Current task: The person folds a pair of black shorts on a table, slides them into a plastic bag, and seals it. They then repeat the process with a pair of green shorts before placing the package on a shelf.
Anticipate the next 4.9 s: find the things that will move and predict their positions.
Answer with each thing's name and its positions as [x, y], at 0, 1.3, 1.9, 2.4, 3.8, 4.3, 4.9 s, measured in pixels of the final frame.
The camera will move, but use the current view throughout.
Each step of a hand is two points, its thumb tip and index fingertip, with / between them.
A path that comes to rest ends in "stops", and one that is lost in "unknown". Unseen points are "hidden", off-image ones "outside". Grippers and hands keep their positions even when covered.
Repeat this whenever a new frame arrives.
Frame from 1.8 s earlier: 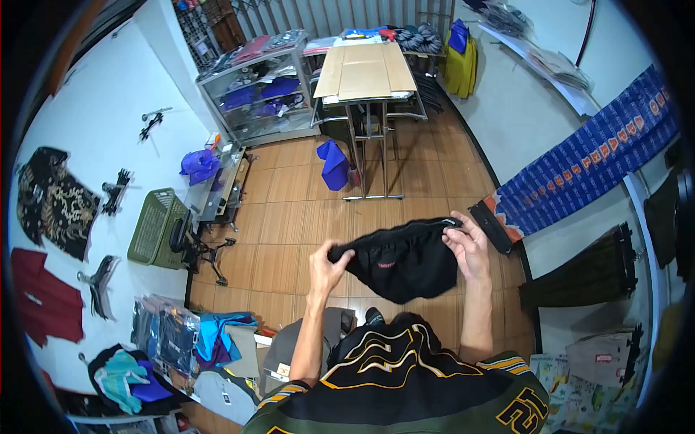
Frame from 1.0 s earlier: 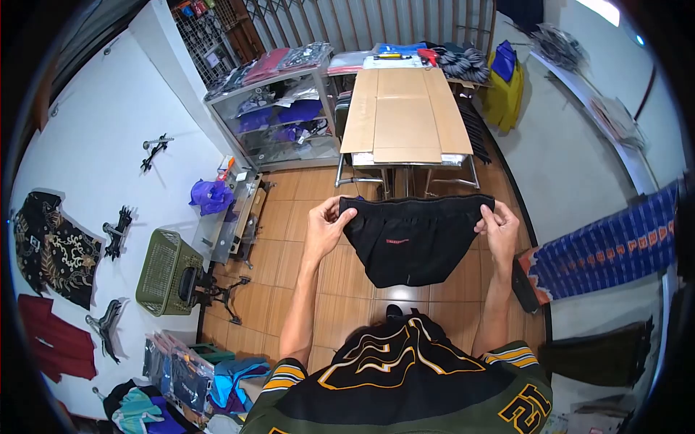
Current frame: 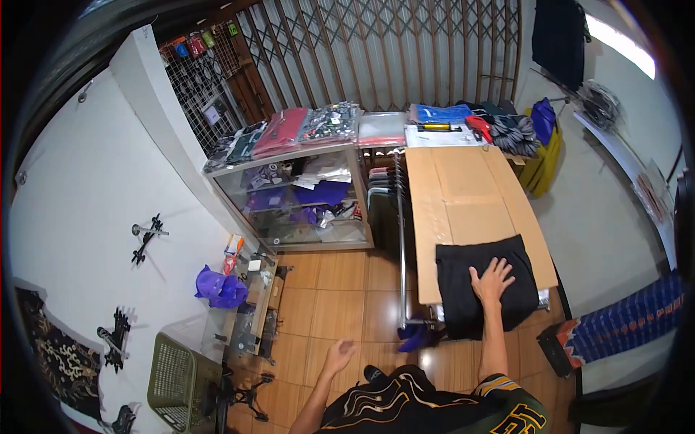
black shorts: [483, 284] [451, 193] [457, 171] [462, 177] [461, 168] stops
cardboard folding board: [476, 217] [476, 217] [476, 217] [476, 217] [474, 237] [474, 247] [496, 256]
left hand: [355, 347]/[352, 341] [389, 186]/[392, 182] [447, 175]/[456, 166] [452, 166]/[458, 160] stops
right hand: [473, 270]/[498, 259] [446, 188]/[468, 187] [477, 202]/[488, 204] [478, 220]/[490, 231] [475, 285]/[471, 308] [474, 302]/[474, 326] [476, 232]/[481, 233]

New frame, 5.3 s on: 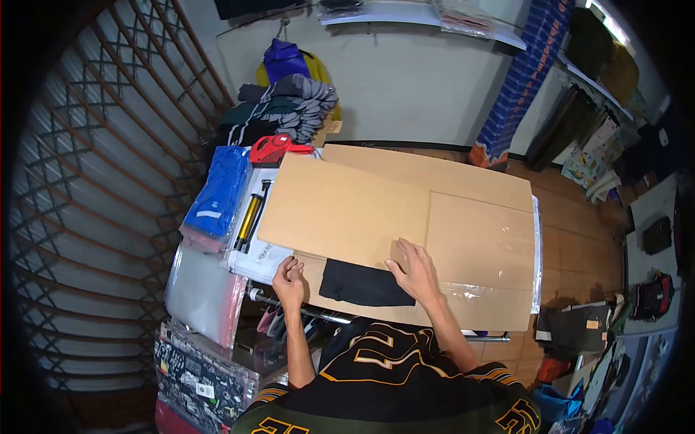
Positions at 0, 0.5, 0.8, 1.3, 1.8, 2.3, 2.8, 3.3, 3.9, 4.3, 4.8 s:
black shorts: [367, 284] [367, 284] [375, 243] [374, 243] [373, 237] [377, 226] stops
clear plastic bag: hidden hidden hidden hidden hidden hidden hidden [197, 297] [200, 293] [199, 287] [358, 228]
cardboard folding board: [391, 228] [384, 221] [443, 229] [423, 237] stops
left hand: [294, 265]/[292, 257] [316, 263]/[312, 255] [341, 262]/[334, 248] [391, 285]/[375, 257] [381, 244]/[356, 222] [395, 232]/[378, 204] [366, 242]/[352, 225] [232, 292]/[221, 290] [221, 303]/[222, 304] [228, 282]/[228, 280] [366, 229]/[369, 225]
right hand: [391, 263]/[403, 238] [397, 268]/[404, 261] [447, 276]/[434, 289] [394, 222]/[393, 209] [400, 243]/[411, 230] [475, 269]/[479, 262] [410, 255]/[423, 236] [369, 223]/[384, 200] [370, 223]/[384, 198] [394, 225]/[404, 206] [491, 252]/[493, 239]

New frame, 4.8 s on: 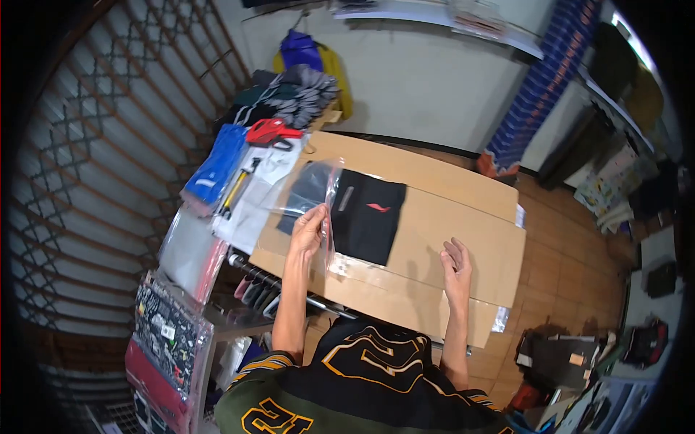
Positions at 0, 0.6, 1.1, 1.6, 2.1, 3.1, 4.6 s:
black shorts: [350, 213] [350, 213] [350, 213] [350, 213] [350, 213] [350, 213] [392, 220]
clear plastic bag: [309, 206] [458, 247] [499, 253] [558, 268] [543, 280] [513, 269] [480, 257]
left hand: [321, 209]/[327, 206] [474, 275]/[471, 272] [483, 294]/[490, 286] [523, 235]/[525, 227] [532, 230]/[527, 223] [483, 213]/[481, 208] [429, 252]/[444, 217]
right hand: [444, 251]/[453, 240] [481, 271]/[502, 254] [527, 275]/[530, 267] [546, 305]/[550, 301] [522, 303]/[527, 302] [461, 299]/[462, 303] [435, 249]/[439, 253]

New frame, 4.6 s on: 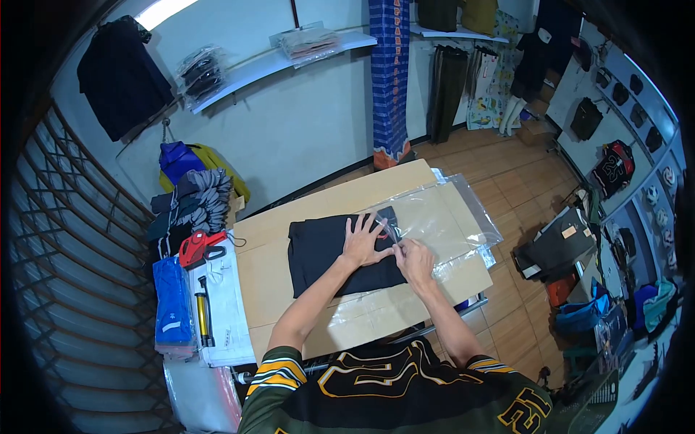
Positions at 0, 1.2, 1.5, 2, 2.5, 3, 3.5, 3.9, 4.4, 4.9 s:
black shorts: [345, 253] [382, 242] [414, 234] [432, 227] [448, 219] [445, 222] [490, 199] [530, 174] [411, 241] [391, 241]
clear plastic bag: [434, 222] [433, 224] [437, 227] [443, 225] [438, 223] [435, 226] [482, 203] [525, 181] [407, 248] [390, 248]
left hand: [393, 253]/[384, 220] [376, 273]/[353, 241] [397, 272]/[381, 235] [399, 277]/[386, 239] [420, 266]/[402, 237] [408, 263]/[389, 244] [405, 262]/[391, 247] [402, 265]/[391, 248] [354, 288]/[348, 281] [350, 289]/[338, 282]
right hand: [396, 246]/[401, 247] [399, 262]/[402, 261] [422, 263]/[425, 259] [486, 253]/[486, 251] [497, 222]/[501, 217] [475, 210]/[472, 212] [515, 182]/[513, 178] [532, 160]/[525, 151] [439, 194]/[431, 183] [430, 250]/[440, 233]

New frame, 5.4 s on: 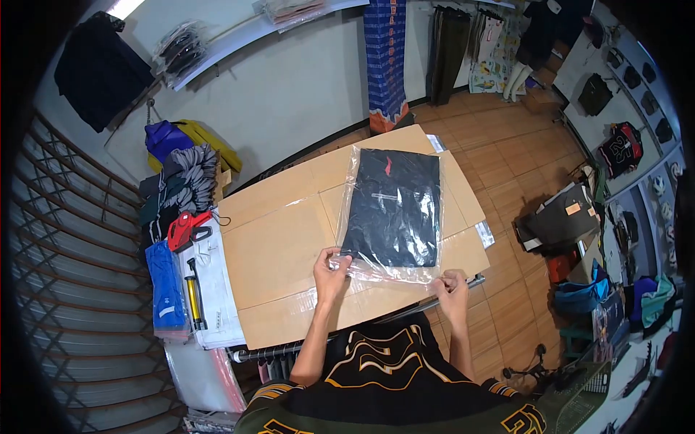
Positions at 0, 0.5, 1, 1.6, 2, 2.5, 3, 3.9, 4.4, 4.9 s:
left hand: [348, 257]/[340, 250] [328, 267]/[319, 259] [329, 268]/[321, 260] [332, 268]/[325, 258] [338, 268]/[328, 256] [342, 267]/[330, 254] [348, 270]/[340, 257] [357, 271]/[352, 262] [362, 271]/[357, 262] [366, 273]/[361, 264]
right hand: [437, 280]/[443, 275] [436, 283]/[434, 287] [437, 283]/[434, 288] [432, 280]/[428, 285] [428, 279]/[425, 283] [423, 280]/[422, 282] [420, 279]/[419, 283] [408, 278]/[406, 282] [403, 276]/[401, 280] [397, 275]/[395, 279]

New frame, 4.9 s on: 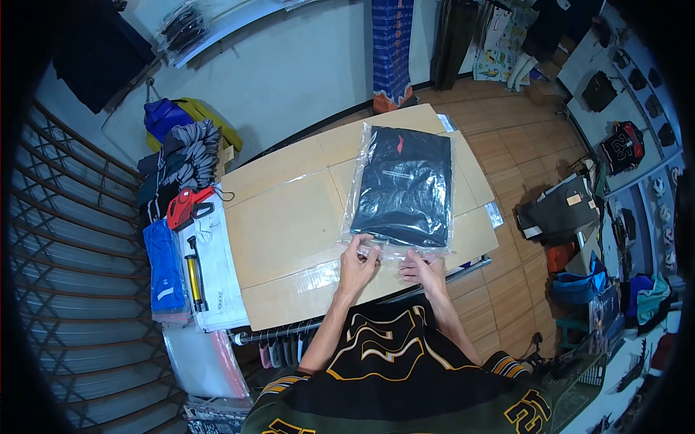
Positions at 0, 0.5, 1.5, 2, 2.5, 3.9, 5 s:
black shorts: [404, 187] [403, 185] [511, 238] [552, 274] [562, 209] [461, 68] outside
clear plastic bag: [402, 193] [401, 192] [510, 245] [550, 278] [562, 212] [464, 70] [309, 0]
left hand: [378, 248]/[372, 239] [378, 250]/[370, 241] [482, 244]/[474, 245] [550, 250]/[545, 246] [561, 189]/[553, 182] [455, 70]/[446, 74] [311, 7]/[296, 5]
right hand: [409, 251]/[407, 256] [421, 246]/[416, 251] [534, 271]/[530, 247] [565, 289]/[562, 275] [575, 223]/[572, 219] [464, 56]/[452, 55] outside

